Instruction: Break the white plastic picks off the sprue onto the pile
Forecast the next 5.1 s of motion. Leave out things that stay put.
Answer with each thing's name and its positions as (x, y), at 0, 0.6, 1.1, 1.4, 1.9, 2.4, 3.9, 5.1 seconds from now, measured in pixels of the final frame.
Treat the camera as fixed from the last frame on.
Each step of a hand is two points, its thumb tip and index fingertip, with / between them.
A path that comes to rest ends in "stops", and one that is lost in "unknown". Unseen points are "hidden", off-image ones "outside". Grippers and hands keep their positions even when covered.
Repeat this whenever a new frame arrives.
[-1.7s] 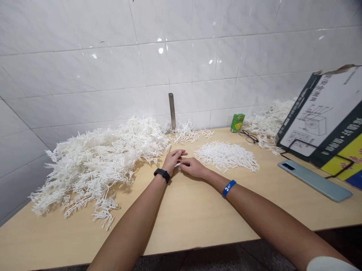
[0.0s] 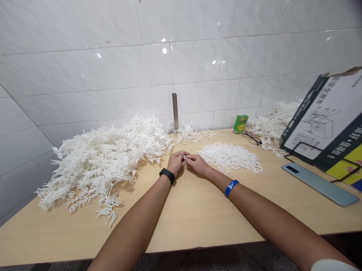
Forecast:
left hand: (186, 151)/(190, 156) (179, 147)/(182, 148) (182, 152)/(182, 149) (186, 151)/(183, 148) (181, 147)/(185, 148) (173, 145)/(184, 148) (188, 154)/(189, 161) (177, 147)/(177, 153)
right hand: (187, 161)/(191, 166) (185, 159)/(188, 166) (183, 164)/(187, 172) (182, 168)/(187, 174) (182, 167)/(188, 173) (183, 163)/(184, 169) (188, 160)/(190, 167) (185, 159)/(184, 162)

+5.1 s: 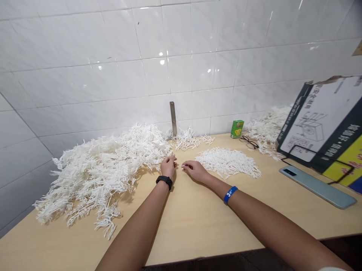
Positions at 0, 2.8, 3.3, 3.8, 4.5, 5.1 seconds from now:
white plastic sprue with picks: (107, 219) (107, 219) (108, 223) (68, 123) (96, 67) (114, 53)
tangled clump of white plastic sprues: hidden hidden hidden hidden (121, 147) (125, 134)
right hand: (184, 166)/(183, 168) (174, 173)/(170, 175) (121, 214)/(118, 219) (70, 108)/(74, 114) (87, 43)/(84, 44) outside

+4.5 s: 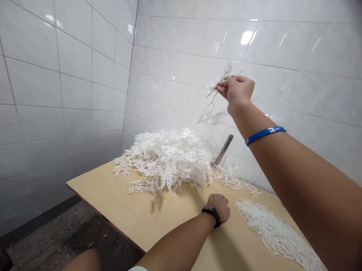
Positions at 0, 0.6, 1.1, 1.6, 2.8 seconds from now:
white plastic sprue with picks: (215, 98) (231, 93) (262, 90) (283, 119) (243, 256)
tangled clump of white plastic sprues: (189, 154) (202, 147) (217, 176) (213, 188) (176, 145)
right hand: (221, 83)/(221, 84) (253, 54)/(244, 58) (287, 45)/(277, 46) (309, 87)/(303, 96) outside

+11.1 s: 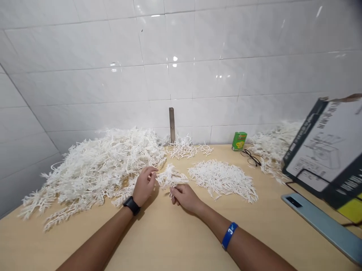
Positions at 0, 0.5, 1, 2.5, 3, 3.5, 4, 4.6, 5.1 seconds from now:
white plastic sprue with picks: (171, 178) (177, 178) (177, 176) (178, 180) (176, 176) (177, 179) (176, 178) (175, 177) (176, 181)
left hand: (155, 173)/(159, 172) (176, 188)/(176, 177) (172, 177)/(176, 179) (180, 184)/(173, 188) (179, 182)/(175, 188) (179, 185)/(174, 190) (182, 188)/(180, 194) (179, 184)/(177, 188) (180, 185)/(180, 192)
right hand: (170, 189)/(172, 201) (175, 189)/(172, 191) (176, 185)/(175, 189) (180, 188)/(183, 191) (181, 191)/(183, 195) (183, 193)/(183, 196) (183, 193)/(187, 196) (183, 189)/(181, 189) (179, 191)/(183, 195)

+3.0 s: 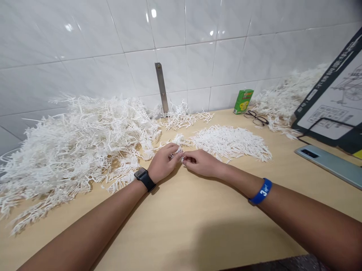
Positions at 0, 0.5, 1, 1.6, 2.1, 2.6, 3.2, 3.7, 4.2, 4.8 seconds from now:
white plastic sprue with picks: (178, 147) (179, 150) (177, 149) (176, 148) (178, 152) (181, 154) (178, 154) (177, 153) (176, 147) (177, 145)
left hand: (183, 152)/(178, 160) (183, 155)/(177, 163) (186, 159)/(184, 166) (182, 155)/(180, 160) (184, 156)/(184, 164) (185, 157)/(184, 158) (185, 159)/(182, 162) (183, 154)/(180, 160) (182, 145)/(180, 154) (184, 144)/(182, 154)
right hand: (186, 162)/(189, 167) (188, 164)/(189, 167) (188, 164)/(194, 166) (187, 160)/(185, 160) (183, 162)/(188, 166) (188, 157)/(187, 160) (186, 163)/(189, 166) (182, 157)/(187, 162) (179, 153)/(180, 157) (182, 153)/(187, 158)

